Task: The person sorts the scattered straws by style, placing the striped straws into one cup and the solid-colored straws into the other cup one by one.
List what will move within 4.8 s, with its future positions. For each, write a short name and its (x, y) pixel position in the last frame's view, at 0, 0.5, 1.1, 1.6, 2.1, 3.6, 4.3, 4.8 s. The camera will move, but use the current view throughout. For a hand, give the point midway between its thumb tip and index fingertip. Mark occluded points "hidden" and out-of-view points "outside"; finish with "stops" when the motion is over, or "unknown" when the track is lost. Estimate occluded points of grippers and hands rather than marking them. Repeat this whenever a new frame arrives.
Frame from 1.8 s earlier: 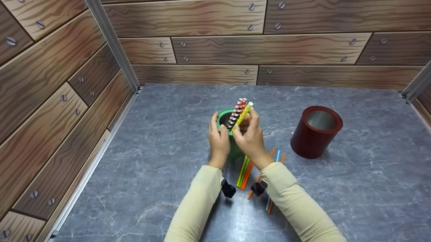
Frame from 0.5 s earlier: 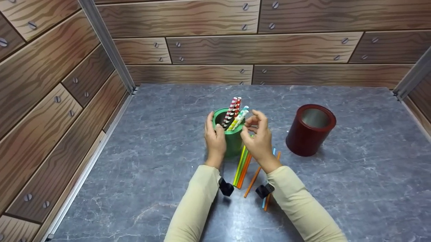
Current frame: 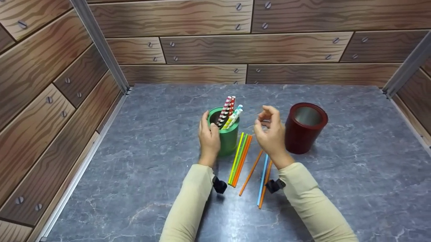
solid yellow straw: (236, 159) (236, 159) (236, 159) (236, 159) (236, 159) (236, 159) (243, 155) (244, 155)
left hand: (217, 120) (217, 120) (217, 120) (214, 120) (211, 149) (240, 166) (246, 166) (245, 167)
right hand: (266, 118) (295, 113) (319, 114) (320, 118) (320, 118) (320, 122) stops

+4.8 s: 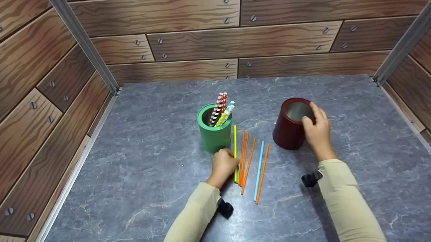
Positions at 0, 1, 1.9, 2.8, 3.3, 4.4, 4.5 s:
solid yellow straw: (236, 154) (246, 131) (261, 98) (278, 93) (283, 103) (284, 114) (284, 115)
left hand: (241, 163) (252, 144) (269, 114) (290, 105) (293, 114) stops

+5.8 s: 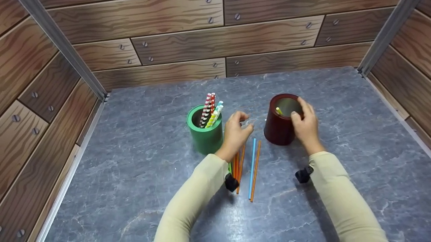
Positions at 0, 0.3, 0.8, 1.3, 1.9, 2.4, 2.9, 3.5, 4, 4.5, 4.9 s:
solid green straw: (230, 167) (230, 167) (230, 167) (235, 138) (239, 138) (240, 137) (242, 134) (245, 145) (249, 131) (254, 114) (257, 104)
left hand: (256, 126) (249, 135) (241, 142) (241, 144) (244, 146) (245, 146) (247, 140) (255, 130) (255, 115) (254, 102) (252, 97)

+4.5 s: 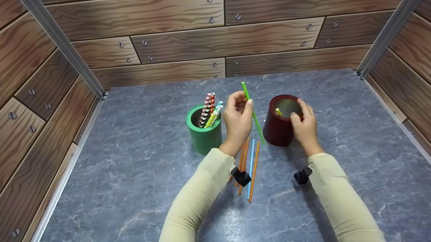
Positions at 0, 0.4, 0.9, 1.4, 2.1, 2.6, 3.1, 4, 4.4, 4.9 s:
solid green straw: (254, 114) (257, 104) (256, 98) (260, 103) (270, 108) (274, 110) (277, 112) stops
solid orange straw: (231, 179) (231, 179) (231, 179) (231, 179) (231, 179) (231, 179) (231, 179) (231, 179) (231, 179) (235, 156)
left hand: (254, 102) (252, 97) (248, 96) (255, 101) (268, 107) (276, 112) (275, 117) (253, 128) (248, 135) (244, 142)

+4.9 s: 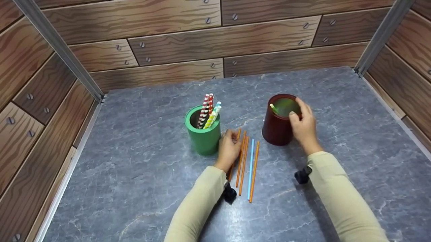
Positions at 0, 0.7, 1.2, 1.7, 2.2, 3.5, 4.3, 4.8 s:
solid orange straw: (234, 156) (240, 138) (241, 137) (243, 136) (242, 145) (250, 128) (256, 114) (257, 104)
left hand: (243, 142) (244, 145) (245, 147) (248, 145) (251, 135) (254, 117) (256, 108) (257, 101)

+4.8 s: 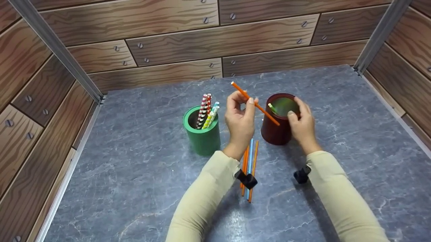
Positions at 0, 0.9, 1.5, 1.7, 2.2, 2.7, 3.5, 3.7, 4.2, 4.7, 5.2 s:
solid orange straw: (255, 104) (259, 99) (265, 104) (266, 105) (274, 111) stops
left hand: (255, 101) (261, 99) (267, 105) (268, 106) (268, 108) (258, 115) (250, 141) (252, 143) (251, 148) stops

